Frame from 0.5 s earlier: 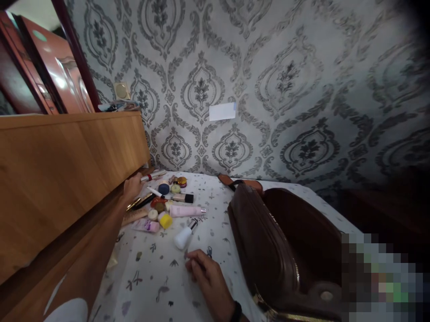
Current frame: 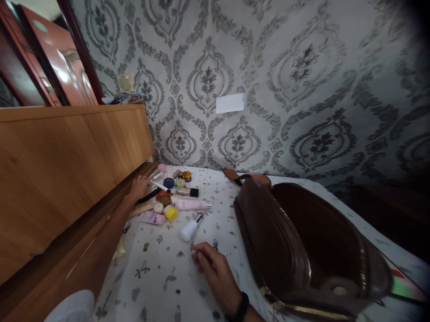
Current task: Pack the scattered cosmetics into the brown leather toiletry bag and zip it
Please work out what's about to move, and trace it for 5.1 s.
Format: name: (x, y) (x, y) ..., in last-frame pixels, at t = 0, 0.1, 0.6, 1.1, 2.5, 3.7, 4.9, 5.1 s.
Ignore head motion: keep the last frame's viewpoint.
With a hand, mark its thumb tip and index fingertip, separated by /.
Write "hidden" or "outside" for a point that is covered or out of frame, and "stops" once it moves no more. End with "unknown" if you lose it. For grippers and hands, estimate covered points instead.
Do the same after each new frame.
red lip gloss with silver cap: (153, 176) (144, 183) stops
slim white cosmetic tube: (160, 186) (160, 186) (152, 184) (155, 182) hidden (149, 186) stops
left hand: (149, 186)/(154, 180) (152, 187)/(157, 183) (145, 185)/(146, 187) (152, 182)/(151, 183) (170, 181)/(167, 175) (166, 196)/(164, 195) (159, 199)/(159, 193) (155, 199)/(156, 191)

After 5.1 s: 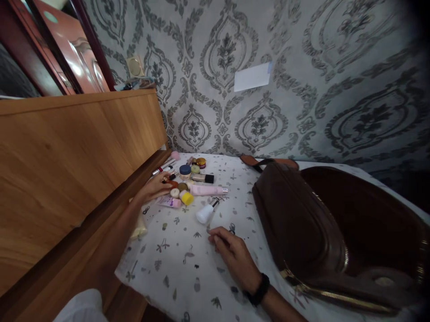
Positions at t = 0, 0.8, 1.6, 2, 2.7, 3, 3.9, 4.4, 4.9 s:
long peach tube: (159, 194) (143, 196) (138, 194) (140, 194) (131, 207) (131, 207) (131, 207) (131, 207) hidden
pale yellow cream tube: (139, 226) (139, 226) (139, 226) (139, 226) (151, 216) (152, 203) (149, 211) stops
orange tube with gold cap: (173, 183) (170, 184) (170, 184) (170, 184) (170, 184) (170, 184) (171, 185) (167, 183) (228, 180)
left hand: (171, 185)/(171, 178) (137, 200)/(134, 196) (132, 198)/(132, 204) (137, 202)/(135, 202) (158, 214)/(152, 198) (155, 207)/(155, 196) (163, 183)/(160, 180) (162, 175)/(161, 178) unknown

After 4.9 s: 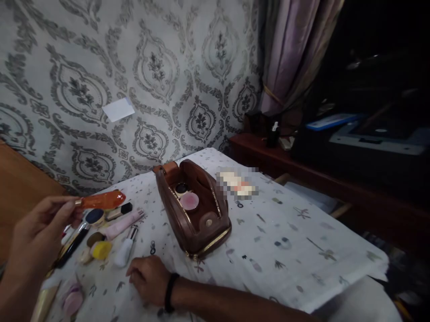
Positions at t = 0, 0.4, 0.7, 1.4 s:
orange tube with gold cap: (117, 210) (166, 172) (186, 195) hidden

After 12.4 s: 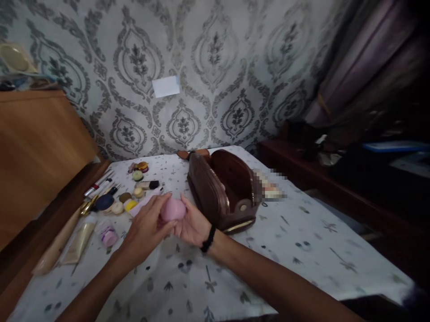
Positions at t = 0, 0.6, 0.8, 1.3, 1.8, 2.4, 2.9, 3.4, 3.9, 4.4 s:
round pink jar: (173, 210) (221, 166) (242, 172) (236, 197) (234, 198) stops
left hand: (172, 218)/(172, 196) (222, 173)/(210, 151) (246, 178)/(245, 164) (229, 195)/(229, 197) (231, 195)/(233, 200) (213, 170)/(210, 166) (192, 198)/(192, 197) (196, 207)/(198, 208) (194, 210)/(199, 210) (186, 210)/(191, 203)
right hand: (180, 195)/(156, 206) (190, 237)/(170, 257) (190, 247)/(170, 262) (190, 245)/(171, 261) (195, 242)/(174, 260) (195, 244)/(173, 259) (194, 251)/(173, 266) (193, 254)/(173, 270) (182, 275)/(172, 280) (167, 222)/(164, 236)

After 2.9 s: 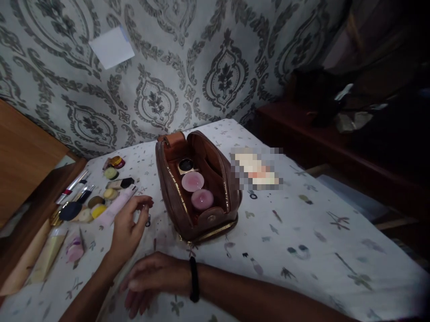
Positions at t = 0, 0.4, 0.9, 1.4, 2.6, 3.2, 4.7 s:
foundation bottle with black cap: (122, 183) (122, 183) (122, 183) (122, 183) (111, 178) (132, 216) (133, 223)
left hand: (147, 205)/(151, 202) (162, 211)/(166, 210) (162, 214)/(168, 212) (153, 213)/(159, 205) (113, 183)/(112, 173) (105, 210)/(119, 202) (111, 218)/(118, 210)
right hand: (130, 288)/(121, 295) (129, 292)/(120, 299) outside/(115, 316) (93, 255)/(106, 263) (118, 237)/(125, 231) (121, 233)/(129, 225) (122, 236)/(129, 233)

